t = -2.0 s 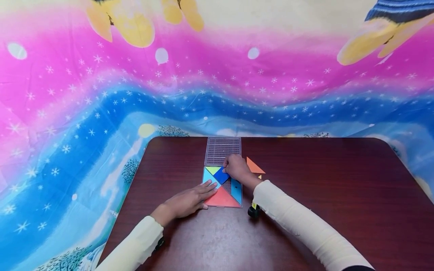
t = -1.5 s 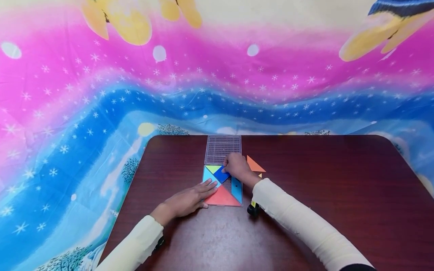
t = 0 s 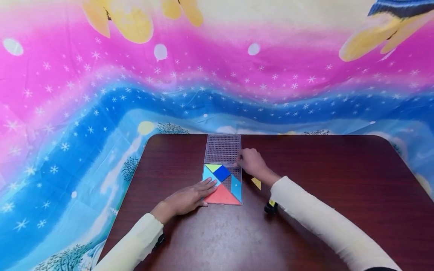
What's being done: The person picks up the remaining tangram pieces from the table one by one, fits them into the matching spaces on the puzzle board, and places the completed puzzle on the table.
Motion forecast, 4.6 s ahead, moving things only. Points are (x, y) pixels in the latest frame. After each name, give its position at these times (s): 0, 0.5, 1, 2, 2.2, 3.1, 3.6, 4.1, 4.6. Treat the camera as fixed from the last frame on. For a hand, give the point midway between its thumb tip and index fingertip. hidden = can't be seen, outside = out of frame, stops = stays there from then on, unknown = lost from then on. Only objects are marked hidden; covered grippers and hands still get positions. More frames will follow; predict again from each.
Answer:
small yellow triangle tangram piece: (257, 182) (257, 181) (258, 178) (257, 179) (256, 179) (240, 171) (232, 174) (228, 178) (228, 181)
right hand: (241, 164) (261, 179) (258, 183) (261, 177) (260, 177) (243, 167) (234, 169) (231, 175) (230, 178)

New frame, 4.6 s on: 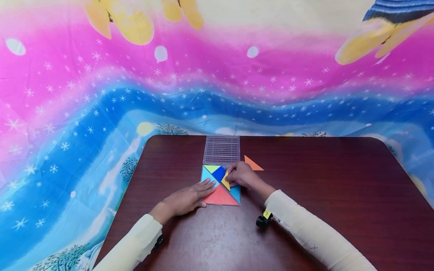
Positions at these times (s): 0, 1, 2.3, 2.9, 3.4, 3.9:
right hand: (228, 179) (227, 180) (230, 179) (230, 178) (230, 178) (246, 167)

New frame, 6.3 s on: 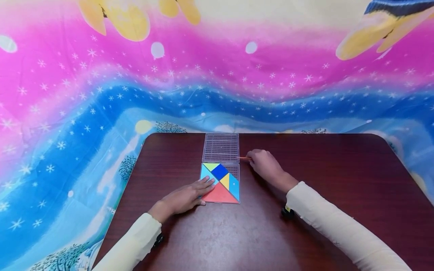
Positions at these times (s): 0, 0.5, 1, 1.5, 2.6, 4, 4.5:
orange triangle tangram piece: (245, 159) (236, 161) (229, 165) (224, 167) (231, 169) stops
right hand: (249, 160) (240, 164) (231, 167) (228, 169) (229, 168) (234, 175) (236, 173)

